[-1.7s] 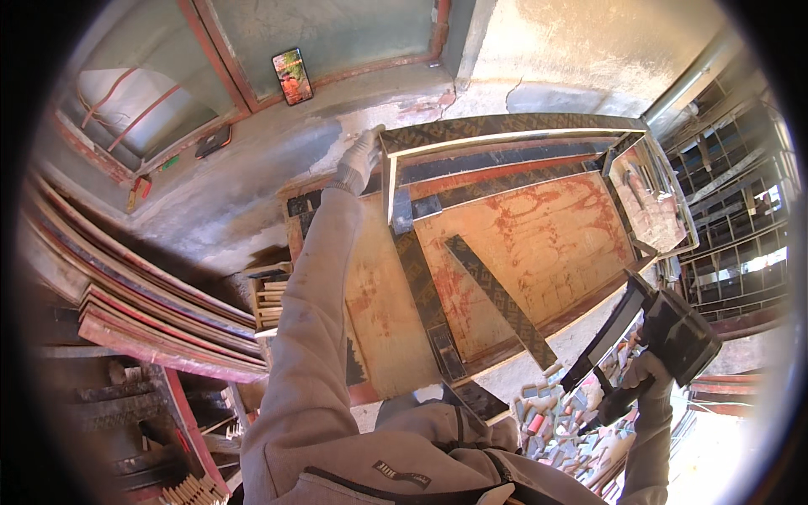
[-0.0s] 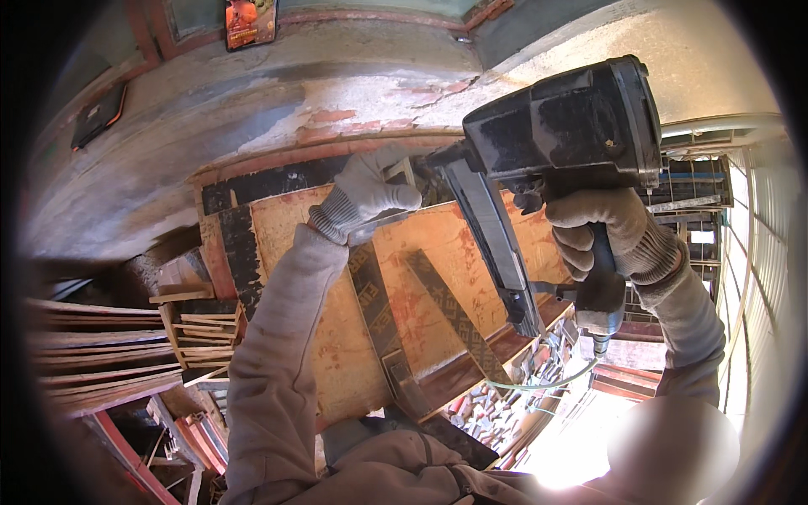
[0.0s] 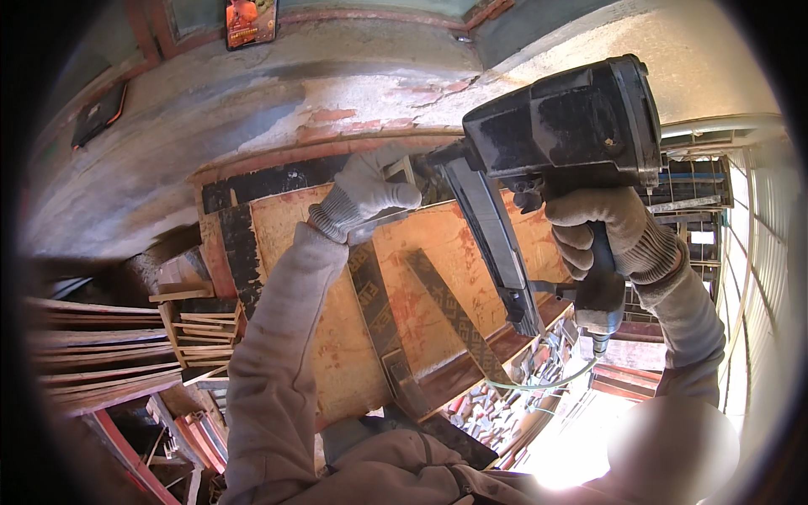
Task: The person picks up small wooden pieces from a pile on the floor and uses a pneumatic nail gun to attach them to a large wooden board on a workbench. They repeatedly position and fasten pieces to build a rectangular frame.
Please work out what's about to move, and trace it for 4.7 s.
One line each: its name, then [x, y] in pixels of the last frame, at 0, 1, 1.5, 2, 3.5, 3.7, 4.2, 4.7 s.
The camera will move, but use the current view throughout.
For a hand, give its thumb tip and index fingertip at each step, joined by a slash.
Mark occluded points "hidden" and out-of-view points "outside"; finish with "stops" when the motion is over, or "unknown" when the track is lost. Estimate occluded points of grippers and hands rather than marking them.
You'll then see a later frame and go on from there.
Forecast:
black pneumatic nail gun: [555, 164] [559, 169] [564, 175] [559, 178] [550, 238] [527, 236] [452, 209] [425, 210]
short grey plywood piece: hidden hidden hidden hidden [384, 249] [376, 214] [348, 227] [353, 233]
left hand: [420, 202]/[430, 150] [423, 213]/[420, 153] [420, 211]/[425, 150] [412, 207]/[419, 148] [409, 282]/[405, 275] [416, 233]/[410, 228] [403, 226]/[366, 215] [416, 212]/[366, 184]
right hand: [560, 209]/[566, 226] [564, 199]/[566, 220] [549, 235]/[565, 239] [549, 233]/[566, 243] [534, 264]/[538, 266] [520, 258]/[521, 259] [455, 221]/[465, 233] [430, 229]/[427, 237]

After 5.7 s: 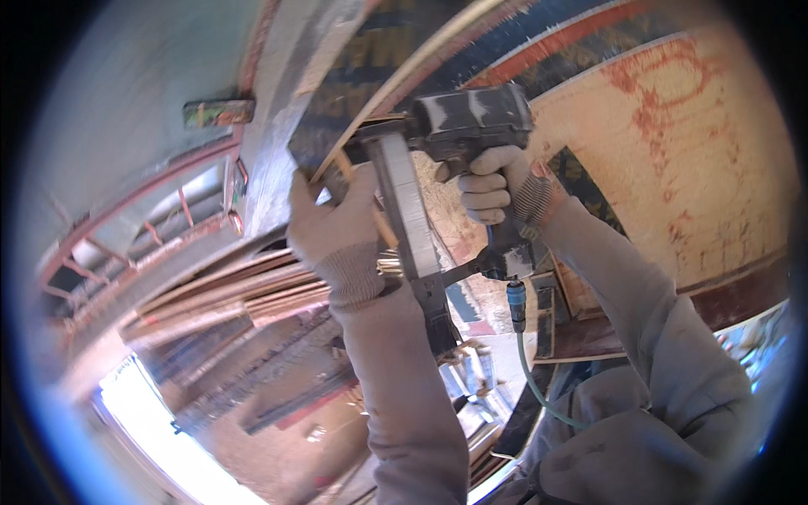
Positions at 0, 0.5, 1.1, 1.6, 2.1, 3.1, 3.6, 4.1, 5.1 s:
black pneumatic nail gun: [452, 149] [396, 110] [239, 164] [250, 159] [212, 211] [751, 357] [684, 389] [666, 382] [655, 374]
short grey plywood piece: [357, 202] [387, 168] [400, 153] [398, 152] [414, 126] [331, 276] hidden hidden hidden
long dark plywood strip with yellow lettering: [583, 189] [583, 189] [583, 189] [583, 189] [583, 189] [523, 257] [485, 289] [472, 321] [483, 282]
left hand: [366, 169]/[306, 176] [313, 159]/[349, 142] [330, 139]/[377, 131] [323, 144]/[373, 131] [336, 128]/[390, 119] [499, 346]/[513, 308] [452, 348]/[422, 318] [378, 361]/[391, 363] [458, 345]/[436, 314]
right hand: [477, 163]/[443, 177] [435, 213]/[485, 237] [290, 207]/[310, 189] [311, 204]/[333, 192] [254, 231]/[267, 236] [732, 369]/[737, 366] [668, 399]/[671, 399] [650, 393]/[655, 392] [641, 387]/[644, 383]

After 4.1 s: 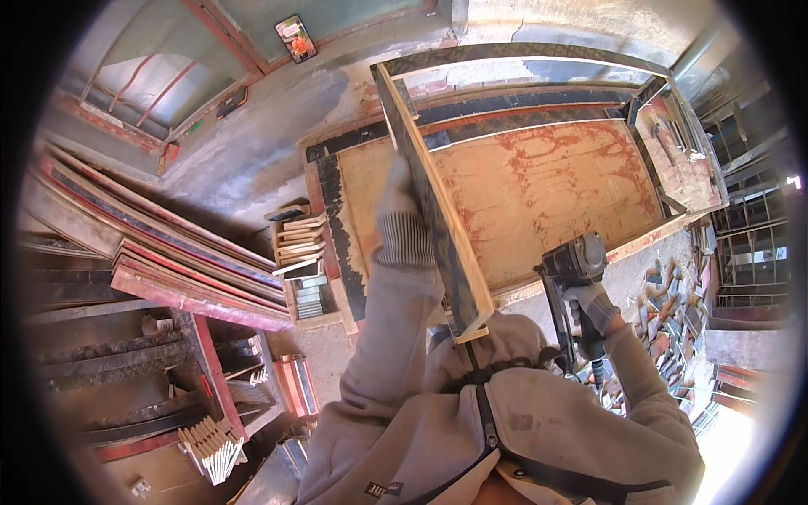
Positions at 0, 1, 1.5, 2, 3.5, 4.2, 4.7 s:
black pneumatic nail gun: [571, 278] [560, 267] [557, 257] [547, 215] [454, 65] [553, 381] [496, 368]
long dark plywood strip with yellow lettering: [432, 202] [428, 199] [427, 191] [427, 187] [430, 196] [444, 231] [444, 234]
left hand: [399, 160]/[416, 154] [425, 209]/[408, 191] [426, 210]/[406, 189] [429, 213]/[409, 194] [425, 210]/[405, 193] [453, 265]/[479, 280] [447, 256]/[483, 275]
right hand: [563, 296]/[566, 294] [554, 286]/[555, 281] [552, 276]/[554, 275] [546, 237]/[553, 237] [461, 87]/[468, 89] [525, 386]/[528, 381] [471, 383]/[476, 369]

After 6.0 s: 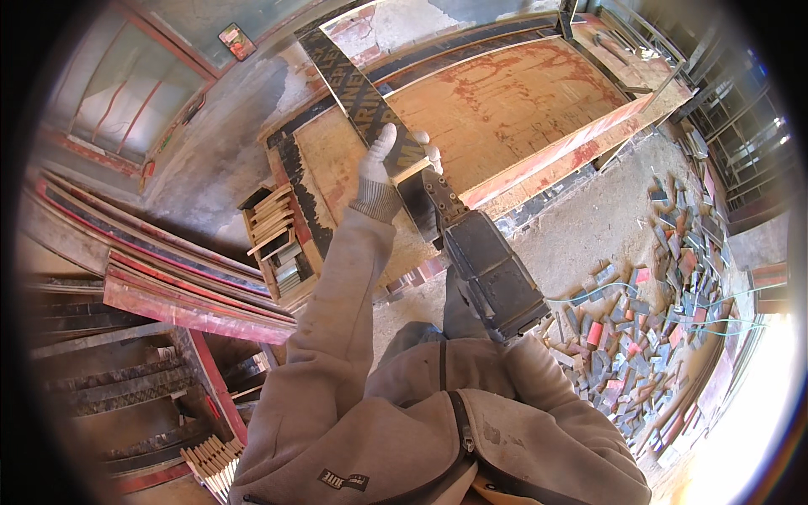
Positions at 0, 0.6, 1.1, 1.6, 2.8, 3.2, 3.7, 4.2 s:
black pneumatic nail gun: [486, 268] [479, 280] [471, 278] [523, 250] outside outside outside outside
left hand: [384, 123]/[422, 137] [369, 117]/[422, 132] [387, 111]/[405, 112] [386, 117]/[403, 119] [342, 52]/[342, 62] [340, 47]/[341, 57] [344, 55]/[344, 62] [340, 56]/[341, 64]
right hand: [471, 289]/[471, 258] [459, 293]/[462, 262] [455, 293]/[456, 271] [497, 253]/[496, 238] [345, 7]/[353, 3] [350, 2]/[356, 1] outside outside

